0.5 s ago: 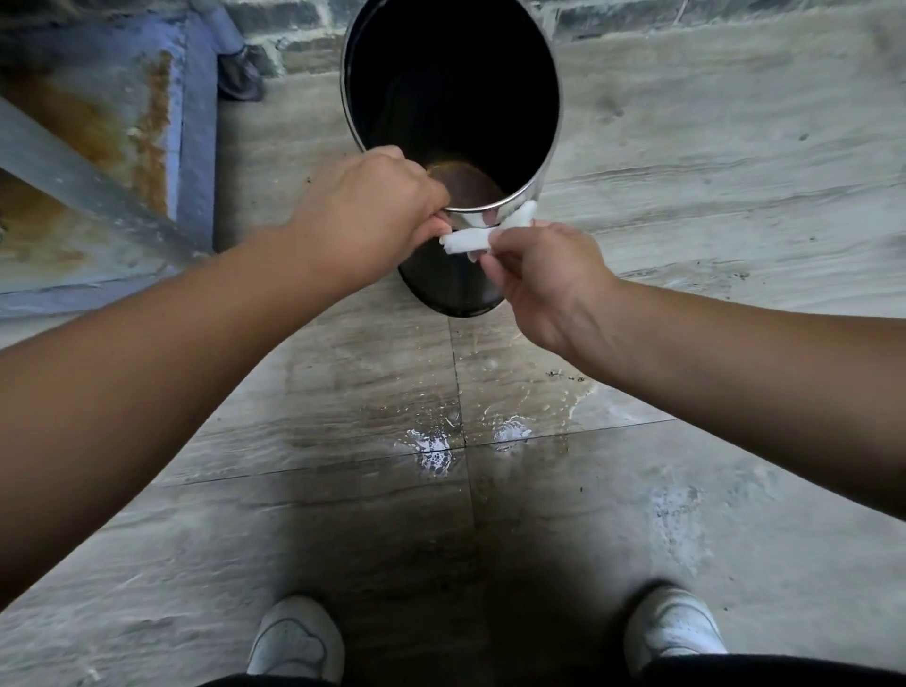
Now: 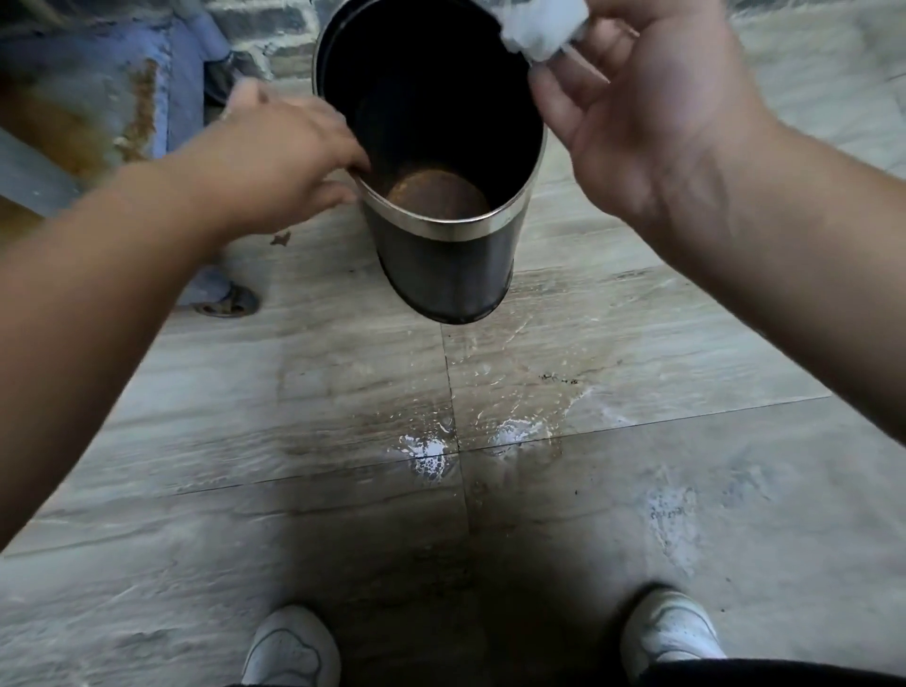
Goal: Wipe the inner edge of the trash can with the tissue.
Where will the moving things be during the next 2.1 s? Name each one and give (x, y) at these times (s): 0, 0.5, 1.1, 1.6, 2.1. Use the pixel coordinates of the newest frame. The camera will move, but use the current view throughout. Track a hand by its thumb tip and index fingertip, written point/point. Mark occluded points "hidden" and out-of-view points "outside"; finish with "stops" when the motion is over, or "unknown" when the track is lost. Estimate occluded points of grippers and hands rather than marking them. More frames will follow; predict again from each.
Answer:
black oval trash can with metal rim: (433, 159) (444, 244) (434, 270) (434, 270) (428, 243)
white folded tissue: (538, 24) (494, 110) (485, 286) (477, 315) (477, 315)
left hand: (349, 190)/(363, 157) (464, 360)/(443, 354) (357, 321)/(351, 223) (296, 257)/(262, 190) (278, 242)/(277, 263)
right hand: (561, 11)/outside (496, 125)/(495, 84) (512, 263)/(501, 268) (559, 215)/(558, 162) (583, 227)/(570, 238)

